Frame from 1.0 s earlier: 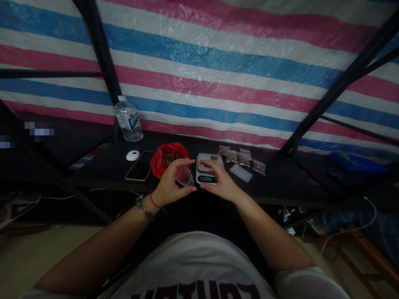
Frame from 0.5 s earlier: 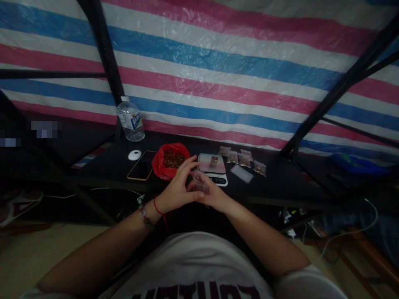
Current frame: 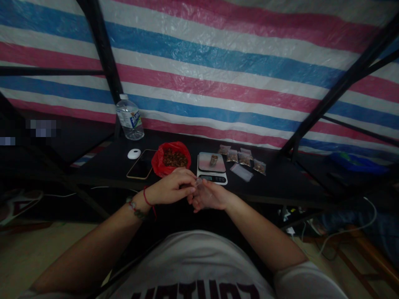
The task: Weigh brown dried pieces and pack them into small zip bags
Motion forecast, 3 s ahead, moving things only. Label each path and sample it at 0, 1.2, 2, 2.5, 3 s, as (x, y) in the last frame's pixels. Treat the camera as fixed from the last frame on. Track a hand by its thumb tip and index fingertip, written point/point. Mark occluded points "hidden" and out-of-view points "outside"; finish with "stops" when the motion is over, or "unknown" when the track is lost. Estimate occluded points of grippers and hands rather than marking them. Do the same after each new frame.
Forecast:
small clear zip bag: (201, 190) (202, 172) (199, 186) (187, 173) (188, 174)
left hand: (197, 190)/(192, 197) (201, 185)/(198, 162) (203, 197)/(203, 176) (194, 181)/(191, 164) (196, 182)/(192, 166)
right hand: (203, 178)/(191, 194) (209, 173)/(207, 160) (198, 192)/(196, 187) (214, 162)/(216, 152) (208, 166)/(210, 155)

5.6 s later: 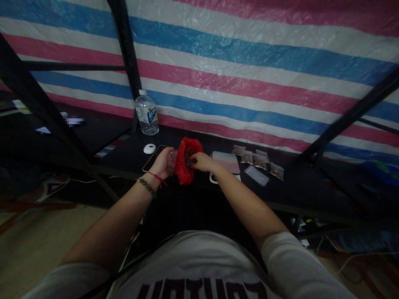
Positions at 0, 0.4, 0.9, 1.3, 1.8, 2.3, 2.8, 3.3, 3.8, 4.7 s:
red plastic bag of brown dried pieces: (186, 160) (187, 160) (189, 160) (189, 160) (190, 161) (192, 161) (194, 161) (192, 161) (199, 158) (199, 158)
small clear plastic scoop cup: (191, 162) (192, 161) (192, 158) (196, 155) (192, 155) (194, 153) (196, 154) (192, 154) (194, 153) (215, 151)
right hand: (191, 167)/(188, 165) (192, 167)/(188, 163) (191, 164)/(187, 158) (200, 159)/(196, 158) (193, 160)/(190, 159) (192, 160)/(187, 155) (196, 159)/(195, 152) (193, 159)/(189, 156) (194, 158)/(193, 149) (213, 156)/(214, 149)

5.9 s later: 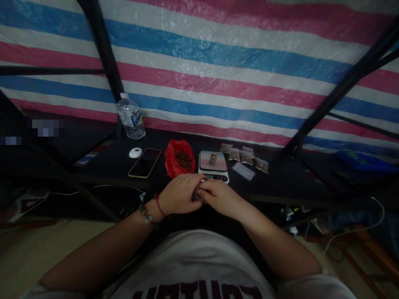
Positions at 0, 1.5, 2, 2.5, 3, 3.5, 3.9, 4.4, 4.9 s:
small clear plastic scoop cup: (213, 159) (213, 159) (214, 156) (207, 172) (203, 174) (216, 159) (213, 158) stops
small clear zip bag: (198, 192) (184, 173) (184, 171) (192, 179) (194, 182) (179, 181) (181, 183) (200, 180) (199, 181)
left hand: (199, 197)/(207, 181) (194, 181)/(191, 170) (193, 176)/(190, 169) (202, 186)/(197, 175) (204, 189)/(200, 178) (179, 167)/(192, 171) (180, 166)/(198, 176) (201, 183)/(204, 180) (198, 175)/(198, 172)
right hand: (198, 193)/(195, 199) (216, 153)/(217, 144) (211, 159)/(212, 151) (203, 181)/(201, 168) (206, 180)/(200, 165) (215, 163)/(214, 153) (209, 161)/(208, 150) (207, 174)/(207, 172) (204, 175)/(205, 177)

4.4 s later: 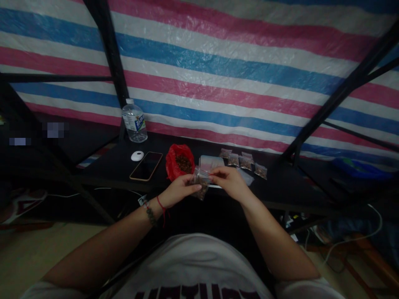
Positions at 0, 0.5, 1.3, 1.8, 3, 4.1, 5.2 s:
small clear zip bag: (200, 184) (199, 184) (200, 181) (201, 188) (201, 182) (200, 174) (254, 165)
left hand: (202, 186)/(204, 183) (198, 178)/(199, 176) (195, 175)/(193, 177) (201, 183)/(200, 183) (193, 173)/(192, 173) (189, 168)/(187, 164) (185, 176)/(184, 176)
right hand: (207, 177)/(207, 176) (204, 179)/(205, 180) (206, 176)/(208, 177) (201, 183)/(201, 184) (207, 176)/(213, 174) (206, 180)/(203, 177) (240, 174)/(241, 170)

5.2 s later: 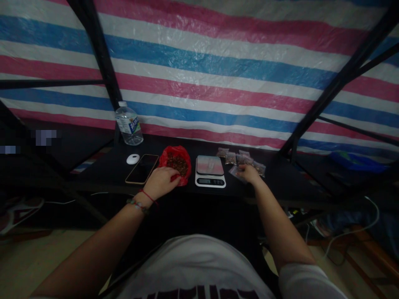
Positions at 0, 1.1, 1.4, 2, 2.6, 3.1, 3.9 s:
small clear zip bag: (239, 174) (242, 168) (214, 188) (199, 189) (195, 187) (193, 182) (195, 176)
left hand: (181, 178)/(181, 178) (190, 183)/(193, 180) (203, 197)/(206, 191) (199, 185)/(194, 191) (193, 189)/(193, 194) (195, 189)/(191, 197) (185, 171)/(186, 165)
right hand: (237, 173)/(239, 168) (243, 161)/(242, 163) (211, 179)/(209, 180) (192, 193)/(191, 187) (199, 188)/(200, 194) (200, 189)/(192, 189) (204, 181)/(198, 173)

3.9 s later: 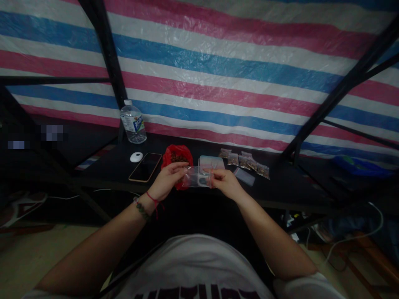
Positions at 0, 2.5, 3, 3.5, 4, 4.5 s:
red plastic bag of brown dried pieces: (178, 159) (178, 159) (177, 164) (177, 168) stops
small clear plastic scoop cup: (213, 164) (188, 168) (187, 168) (185, 164) (182, 165) (189, 164)
small clear zip bag: (198, 176) hidden hidden hidden (163, 170) (159, 170)
left hand: (189, 171)/(189, 165) (172, 147)/(172, 151) (171, 152)/(171, 153) unknown
right hand: (207, 181)/(201, 173) (188, 173)/(185, 168) (188, 173)/(187, 166) (186, 169)/(184, 167) (181, 170)/(178, 165) (190, 169)/(185, 165)

